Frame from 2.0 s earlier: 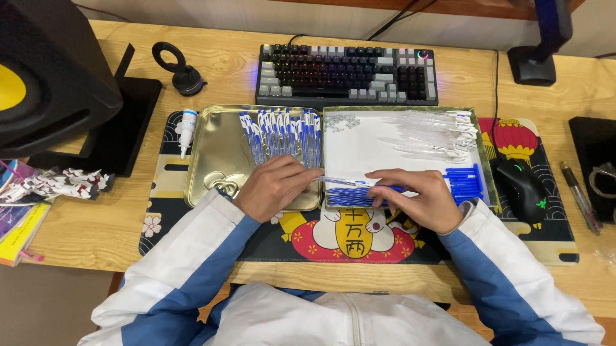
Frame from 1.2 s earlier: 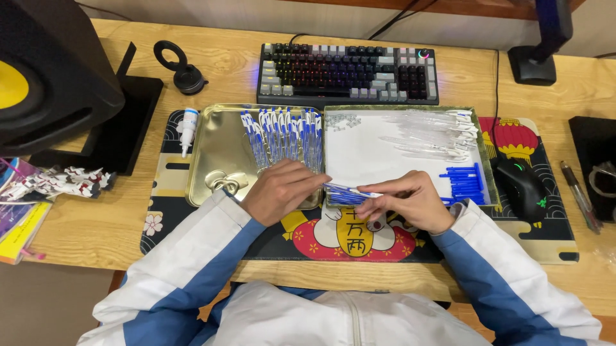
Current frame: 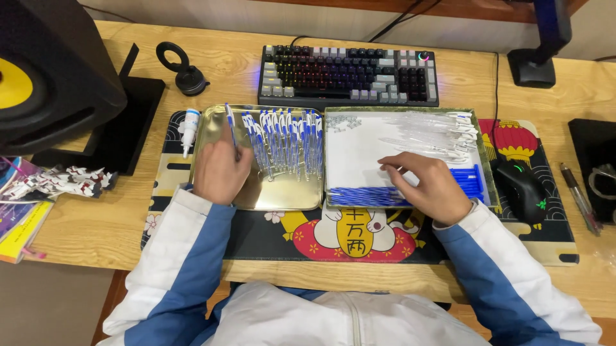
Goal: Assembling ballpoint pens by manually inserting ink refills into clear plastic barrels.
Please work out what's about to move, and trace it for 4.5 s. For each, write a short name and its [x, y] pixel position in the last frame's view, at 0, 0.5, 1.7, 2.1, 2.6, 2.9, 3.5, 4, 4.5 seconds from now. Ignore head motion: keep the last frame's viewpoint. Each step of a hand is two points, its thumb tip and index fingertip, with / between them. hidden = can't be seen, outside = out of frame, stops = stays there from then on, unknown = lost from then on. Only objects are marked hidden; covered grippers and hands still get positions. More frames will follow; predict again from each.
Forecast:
clear pen barrel with white clip: [232, 133] [243, 141] [247, 140] [247, 140] [247, 140] [247, 140] [247, 140] hidden hidden
blue pen plunger: [227, 109] [239, 121] hidden hidden hidden hidden hidden hidden hidden
clear pen barrel with white clip: hidden [429, 158] [338, 176] [334, 174] [343, 172] [342, 171] [335, 163] [317, 138] [321, 146]
small metal spring: hidden hidden hidden hidden hidden hidden [350, 140] [346, 125] [348, 130]
left hand: [243, 149]/[237, 160] [252, 154]/[242, 156] [311, 180]/[326, 165] [308, 181]/[321, 170] [307, 177]/[319, 164] [306, 177]/[319, 164] [304, 172]/[313, 160] [292, 159]/[299, 144] [293, 162]/[302, 148]
right hand: [389, 166]/[380, 159] [418, 159]/[419, 151] [339, 180]/[334, 174] [341, 150]/[332, 160] [346, 153]/[336, 134] [345, 153]/[341, 137] [354, 161]/[347, 146] [356, 128]/[353, 122] [354, 131]/[351, 127]

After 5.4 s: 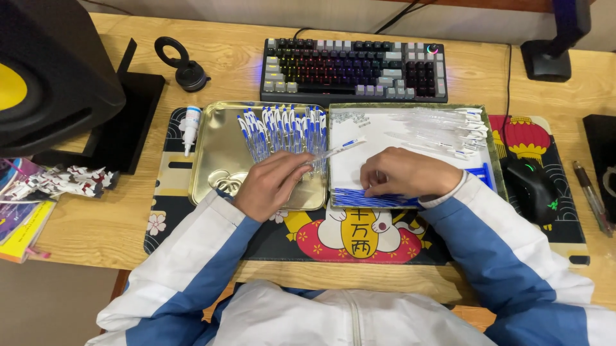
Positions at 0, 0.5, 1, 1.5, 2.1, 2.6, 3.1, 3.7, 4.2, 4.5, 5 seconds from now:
clear pen barrel with white clip: [334, 152] [334, 154] [334, 153] [330, 145] [329, 144] [332, 150] [337, 151] [336, 160] [338, 162] [342, 167] [349, 163]
blue ink refill: hidden [350, 185] [347, 177] [366, 165] [385, 128] [378, 135] [383, 140] [375, 157] [374, 159] [370, 166] [339, 166]
left hand: [306, 169]/[315, 156] [307, 169]/[316, 156] [307, 169]/[316, 155] [302, 166]/[312, 152] [299, 162]/[309, 149] [301, 165]/[311, 150] [303, 166]/[313, 153] [303, 166]/[314, 154] [303, 167]/[314, 156] [308, 174]/[319, 162] [317, 182]/[316, 171]
right hand: [367, 193]/[368, 190] [361, 187]/[356, 186] [359, 182]/[355, 183] [361, 149]/[356, 141] [383, 132]/[384, 125] [378, 139]/[376, 134] [377, 143]/[369, 138] [381, 157]/[363, 152] [383, 164]/[367, 160] [370, 170]/[358, 164] [431, 114]/[416, 143]

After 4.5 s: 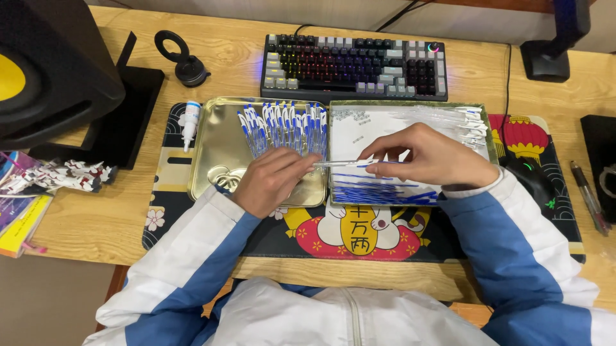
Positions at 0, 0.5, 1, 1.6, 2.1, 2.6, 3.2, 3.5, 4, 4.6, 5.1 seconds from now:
clear pen barrel with white clip: [342, 163] [349, 159] [346, 165] [345, 163] [338, 153] [336, 152] [339, 151] [341, 165] [338, 166] [337, 169] [337, 175]
blue ink refill: [371, 162] [340, 162] [335, 166] [336, 164] [330, 155] [326, 153] [328, 152] [331, 165] hidden hidden hidden
blue pen plunger: hidden hidden [466, 183] [440, 175] [423, 148] [395, 135] [386, 144] [396, 159] [381, 159] [377, 169] [366, 176]
right hand: [370, 166]/[358, 160] [431, 110]/[416, 139] [455, 200]/[450, 185] [445, 186]/[444, 173] [425, 154]/[423, 143] [399, 137]/[394, 130] [386, 147]/[377, 142] [380, 166]/[377, 161] [374, 167]/[359, 160] [401, 175]/[343, 166] [366, 181]/[349, 176]

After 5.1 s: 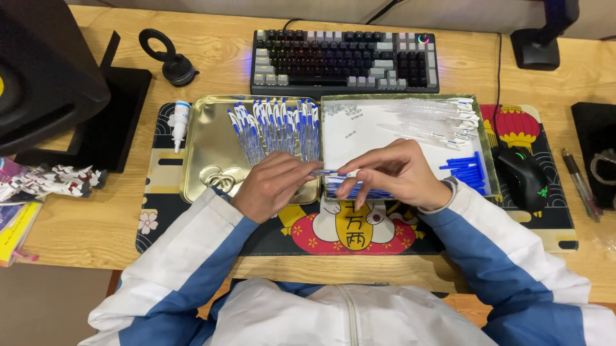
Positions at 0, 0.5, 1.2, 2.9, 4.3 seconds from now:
clear pen barrel with white clip: [329, 173] [340, 168] [232, 137] [238, 135] [238, 135]
blue pen plunger: [358, 173] [372, 164] [226, 114] stops
clear pen barrel with white clip: hidden hidden hidden [408, 126] [342, 154]
left hand: [308, 177]/[320, 164] [309, 177]/[317, 164] [245, 154]/[232, 151] [10, 96]/[29, 154] [309, 166]/[317, 155]
right hand: [356, 178]/[340, 174] [337, 174]/[327, 169] [396, 150]/[393, 140] [399, 134]/[408, 120] [342, 156]/[326, 137]

